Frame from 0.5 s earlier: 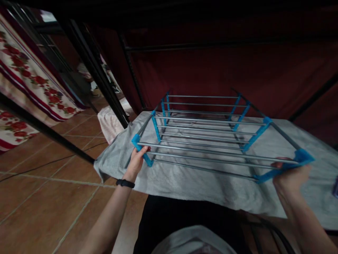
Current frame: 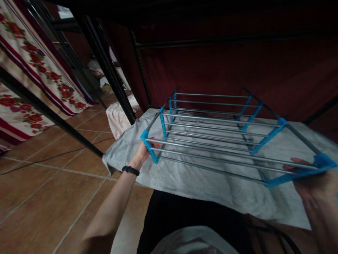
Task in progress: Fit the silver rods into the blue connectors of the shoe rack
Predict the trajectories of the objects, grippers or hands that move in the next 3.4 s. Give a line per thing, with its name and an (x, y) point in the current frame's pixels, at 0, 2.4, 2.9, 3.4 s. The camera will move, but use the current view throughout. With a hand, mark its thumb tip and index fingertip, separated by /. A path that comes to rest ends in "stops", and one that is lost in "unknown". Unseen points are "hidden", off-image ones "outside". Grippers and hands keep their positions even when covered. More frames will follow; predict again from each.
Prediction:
shoe rack with silver rods and blue connectors: (211, 135) (205, 133) stops
left hand: (149, 135)/(158, 142) (158, 163)/(158, 163) (158, 164)/(157, 165) (158, 164)/(157, 165)
right hand: (322, 162)/(303, 165) (190, 167)/(186, 166) (190, 170)/(186, 168) (189, 170)/(186, 169)

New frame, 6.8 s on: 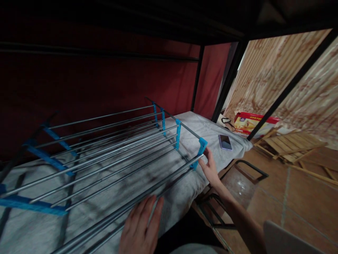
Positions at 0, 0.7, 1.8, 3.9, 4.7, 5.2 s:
shoe rack with silver rods and blue connectors: (129, 155) (131, 155) (130, 155) (100, 172) (125, 161) (124, 162)

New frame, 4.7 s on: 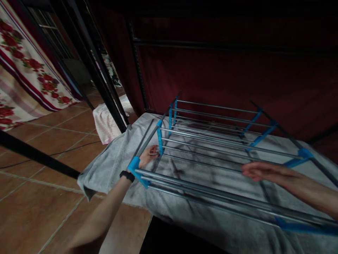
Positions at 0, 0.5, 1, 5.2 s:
left hand: (158, 156)/(158, 148) (163, 158)/(164, 154) (164, 156)/(165, 153) (168, 154)/(164, 151)
right hand: (260, 176)/(248, 170) (191, 167)/(183, 161) unknown

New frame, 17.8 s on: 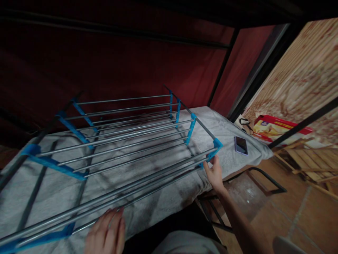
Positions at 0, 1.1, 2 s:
left hand: (121, 224)/(124, 210) (132, 194)/(141, 186) (131, 194)/(140, 186)

